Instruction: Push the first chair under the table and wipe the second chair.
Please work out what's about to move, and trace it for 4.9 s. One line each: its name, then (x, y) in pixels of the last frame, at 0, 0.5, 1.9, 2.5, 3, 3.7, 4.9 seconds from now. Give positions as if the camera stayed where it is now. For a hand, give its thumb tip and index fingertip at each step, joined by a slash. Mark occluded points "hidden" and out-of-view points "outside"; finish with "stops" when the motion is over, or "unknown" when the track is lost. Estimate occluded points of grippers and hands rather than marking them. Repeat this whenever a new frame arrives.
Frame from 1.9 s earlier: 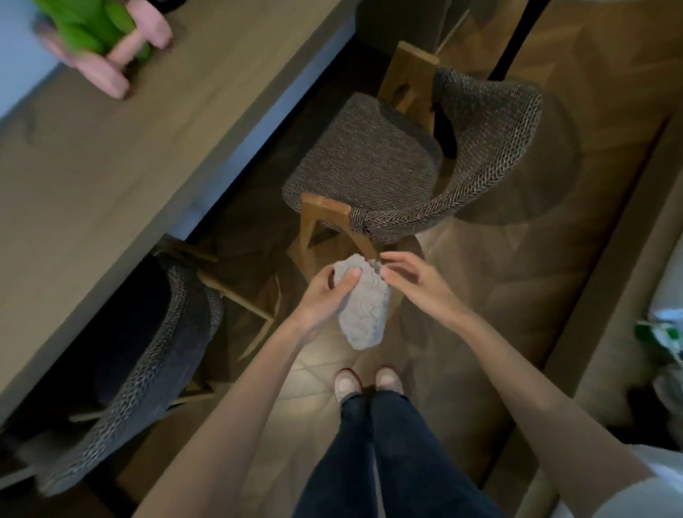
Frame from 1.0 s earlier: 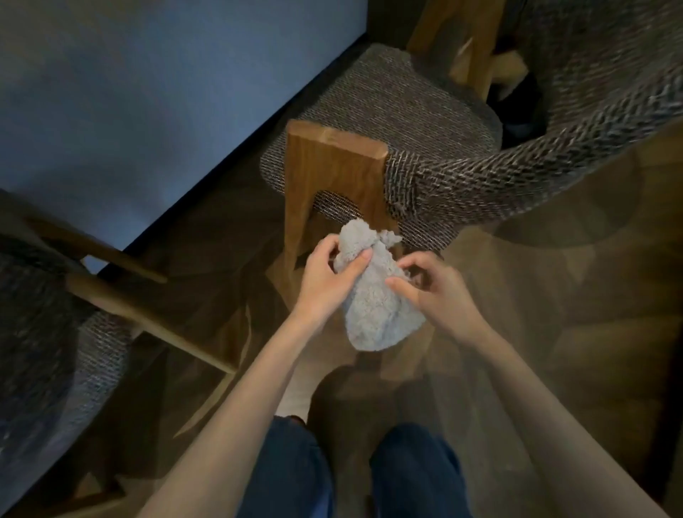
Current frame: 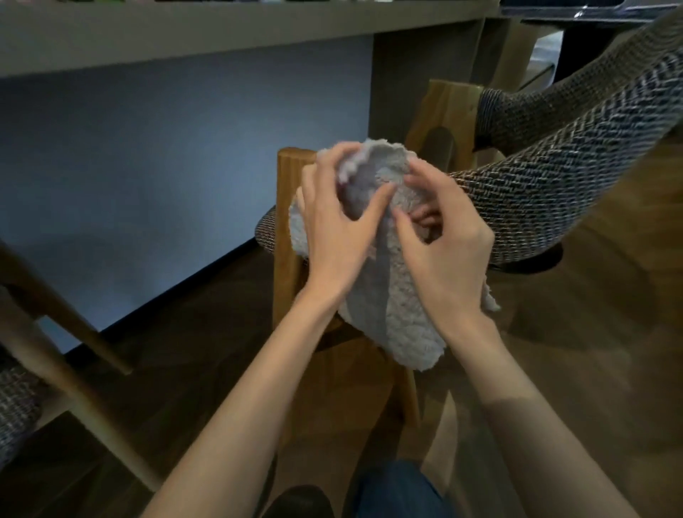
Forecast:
light grey cleaning cloth: (382, 256) (397, 285) (433, 282) (394, 324) (385, 318) (405, 406) (396, 368)
left hand: (390, 183)/(359, 153) (379, 241)/(364, 225) (398, 265)/(389, 240) (372, 288)/(371, 281) (372, 288)/(359, 269) (400, 382)/(392, 360) (391, 354)/(385, 345)
right hand: (402, 206)/(415, 162) (423, 250)/(417, 235) (474, 257)/(470, 243) (413, 298)/(409, 284) (406, 297)/(404, 284) (422, 383)/(419, 378) (409, 355)/(408, 345)

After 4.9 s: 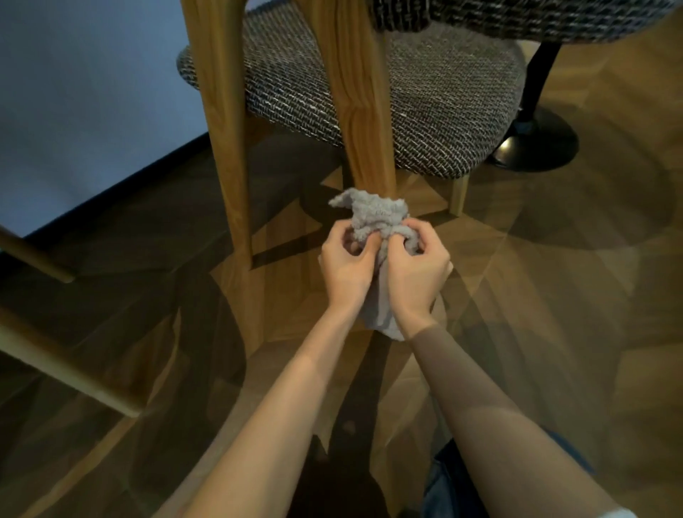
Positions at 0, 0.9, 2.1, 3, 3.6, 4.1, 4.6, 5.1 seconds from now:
light grey cleaning cloth: (381, 251) (393, 320) outside (223, 115) (234, 235) (244, 256) (224, 186) (239, 236)
left hand: (375, 236)/(367, 224) (389, 296)/(392, 293) outside (205, 115)/(203, 104) (226, 214)/(231, 199) (235, 238)/(238, 224) (211, 153)/(222, 150) (227, 214)/(235, 209)
right hand: (398, 232)/(398, 220) (407, 295)/(409, 287) outside (237, 111)/(247, 104) (237, 215)/(244, 205) (241, 243)/(247, 240) (231, 161)/(243, 160) (236, 216)/(245, 210)

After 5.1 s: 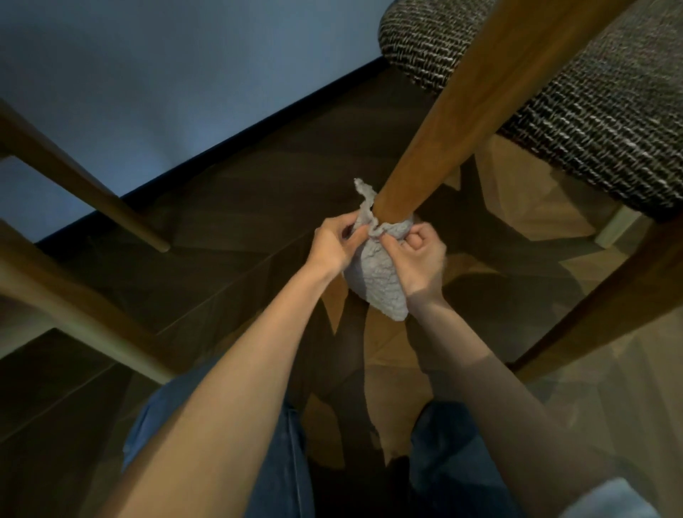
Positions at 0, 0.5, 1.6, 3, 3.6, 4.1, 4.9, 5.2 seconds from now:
light grey cleaning cloth: (377, 256) (357, 284) outside hidden hidden hidden hidden hidden
left hand: (367, 227)/(372, 218) (350, 249)/(354, 244) unknown
right hand: (380, 233)/(395, 229) (358, 268)/(361, 259) outside unknown

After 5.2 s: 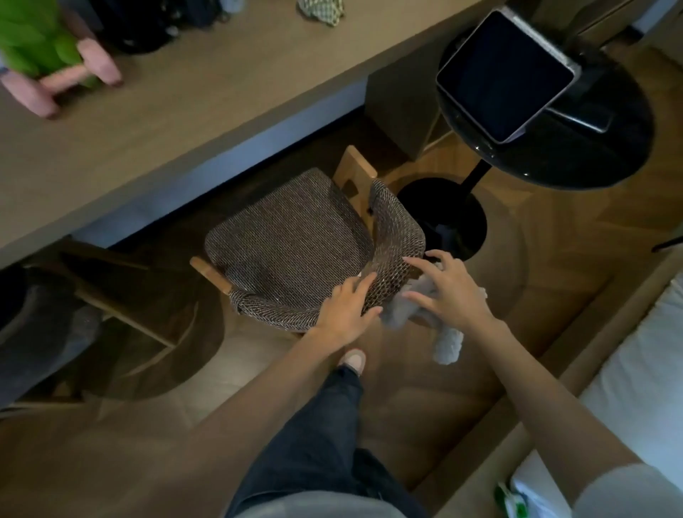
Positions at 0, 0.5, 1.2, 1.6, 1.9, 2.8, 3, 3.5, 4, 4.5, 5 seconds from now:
light grey cleaning cloth: (429, 312) (424, 296) (295, 373) (231, 423) (280, 365) (342, 212) (311, 212) (302, 259) (292, 239) (301, 233) (295, 236)
left hand: (378, 305)/(371, 270) (377, 320)/(368, 285) (212, 384)/(231, 335) (144, 431)/(150, 380) (246, 373)/(229, 338) (304, 265)/(278, 258) (297, 266)/(276, 259) (291, 280)/(288, 281) (299, 275)/(287, 275) (299, 273)/(283, 275) (313, 279)/(302, 271)
right hand: (406, 294)/(407, 259) (395, 285)/(384, 260) (270, 353)/(264, 329) (202, 397)/(191, 374) (248, 345)/(238, 334) (317, 192)/(312, 190) (289, 212)/(280, 206) (294, 266)/(279, 264) (293, 236)/(284, 234) (296, 249)/(278, 245) (292, 229)/(283, 211)

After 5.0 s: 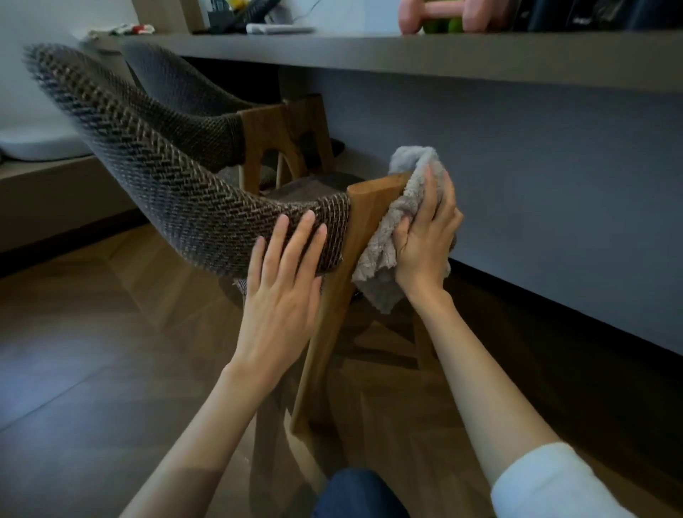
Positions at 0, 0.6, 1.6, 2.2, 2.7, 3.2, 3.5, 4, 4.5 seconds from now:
light grey cleaning cloth: (397, 230) (342, 313) (330, 332) (314, 360) (303, 412) (326, 347) (355, 290) (431, 226) (420, 268)
left hand: (316, 277)/(314, 226) (294, 315)/(310, 285) (310, 338)/(308, 331) (312, 363)/(310, 358) (299, 410)/(299, 406) (321, 338)/(313, 358) (340, 284)/(335, 313) (398, 245)/(404, 265) (408, 281)/(414, 292)
right hand: (403, 208)/(426, 171) (322, 305)/(352, 266) (338, 317)/(349, 311) (327, 362)/(330, 357) (308, 405)/(315, 395) (339, 334)/(346, 329) (367, 272)/(378, 255) (428, 224)/(441, 193) (435, 273)/(430, 275)

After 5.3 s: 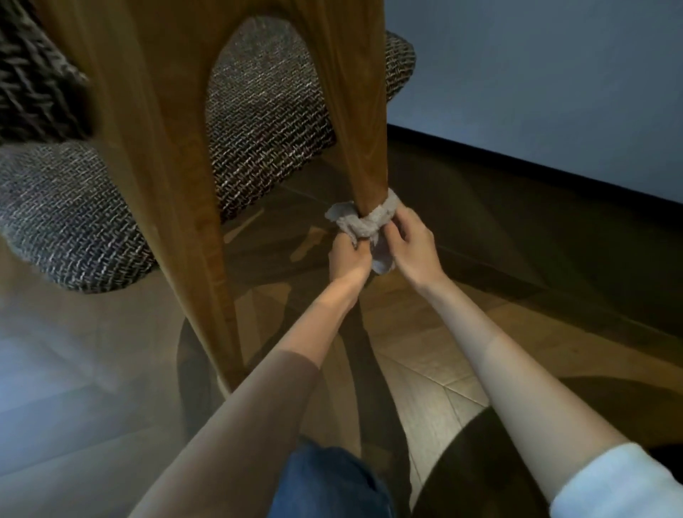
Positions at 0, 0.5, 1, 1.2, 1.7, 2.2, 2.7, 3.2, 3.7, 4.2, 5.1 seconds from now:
light grey cleaning cloth: (368, 224) (370, 247) (370, 196) (359, 113) (279, 32) (143, 202) (160, 209) (153, 336) (161, 394) hidden hidden
left hand: (368, 231)/(369, 230) (373, 248)/(379, 252) (358, 196)/(371, 221) (337, 108)/(357, 168) (213, 130)/(261, 140) (75, 219)/(12, 208) (110, 245)/(131, 249) (89, 324)/(40, 390) (141, 331)/(65, 368) unknown
right hand: (387, 218)/(380, 198) (386, 241)/(378, 233) (390, 189)/(386, 173) (381, 92)/(388, 58) (235, 49)/outside (179, 179)/(195, 95) (193, 193)/(188, 137) (223, 292)/(214, 257) (209, 333)/(189, 326) unknown

